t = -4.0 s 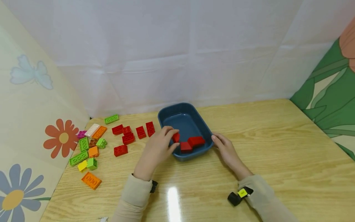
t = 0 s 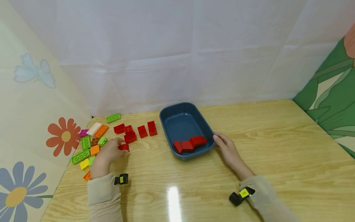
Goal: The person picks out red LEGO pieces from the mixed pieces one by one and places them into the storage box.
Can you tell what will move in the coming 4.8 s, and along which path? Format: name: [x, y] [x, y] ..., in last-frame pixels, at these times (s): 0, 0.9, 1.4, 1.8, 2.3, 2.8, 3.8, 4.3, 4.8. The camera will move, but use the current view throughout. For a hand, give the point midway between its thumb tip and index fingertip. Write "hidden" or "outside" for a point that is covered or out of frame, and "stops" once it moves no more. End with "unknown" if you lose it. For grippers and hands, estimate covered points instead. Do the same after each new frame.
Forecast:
red LEGO brick: [124, 147] [123, 149] [122, 141] [124, 134] [129, 131] [136, 130] [162, 129] [171, 131] [176, 133]
left hand: [133, 147] [129, 150] [130, 142] [132, 136] [137, 132] [146, 131] [169, 130] [178, 132] [183, 133]

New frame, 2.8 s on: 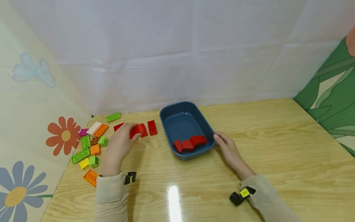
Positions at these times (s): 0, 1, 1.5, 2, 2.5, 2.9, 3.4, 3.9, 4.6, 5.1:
red LEGO brick: [136, 129] [162, 129] [171, 131] [176, 133] [180, 132] [185, 131] [189, 131] [191, 134] [191, 135] [187, 135]
left hand: [146, 131] [169, 130] [178, 131] [183, 133] [188, 132] [194, 130] [197, 131] [197, 134] [196, 136] [199, 134]

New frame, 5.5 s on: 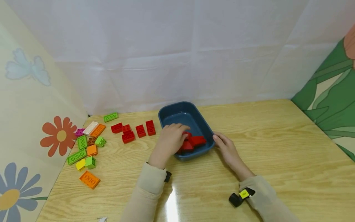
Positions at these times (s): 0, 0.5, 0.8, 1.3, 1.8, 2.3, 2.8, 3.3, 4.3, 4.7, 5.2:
red LEGO brick: [128, 138] [128, 138] [128, 138] [128, 138] [129, 136] [131, 135] [133, 137] [134, 138] [155, 126] [168, 126] [174, 131]
left hand: [196, 133] [179, 127] [163, 127] [142, 132] [139, 136] [140, 136] [141, 136] [141, 138] [164, 126] [176, 127] [183, 131]

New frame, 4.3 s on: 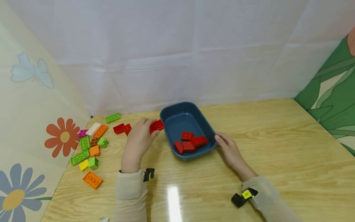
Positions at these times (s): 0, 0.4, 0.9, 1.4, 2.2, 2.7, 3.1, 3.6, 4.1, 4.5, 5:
red LEGO brick: [157, 126] [170, 126] [176, 131] [179, 135] [181, 136] [178, 134] stops
left hand: [165, 126] [178, 127] [184, 131] [186, 134] [187, 135] [187, 135] [185, 131] [170, 126] [159, 125] [155, 128] [152, 131]

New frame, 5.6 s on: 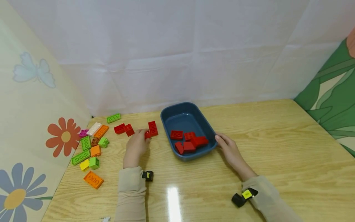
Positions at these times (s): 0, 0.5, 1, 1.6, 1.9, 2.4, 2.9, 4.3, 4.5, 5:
red LEGO brick: [148, 134] [147, 133] [145, 133] [144, 130] [144, 127] [148, 123] [159, 119] [181, 135] [184, 137] [183, 140]
left hand: [157, 134] [156, 133] [154, 133] [153, 130] [153, 127] [158, 122] [168, 118] [192, 136] [192, 138] [193, 140]

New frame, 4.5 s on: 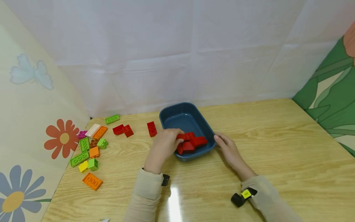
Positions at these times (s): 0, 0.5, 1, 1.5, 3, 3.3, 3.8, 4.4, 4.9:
left hand: [191, 138] [192, 140] [192, 140] [191, 133] [167, 130] [166, 132] [165, 132] [162, 131] [159, 131]

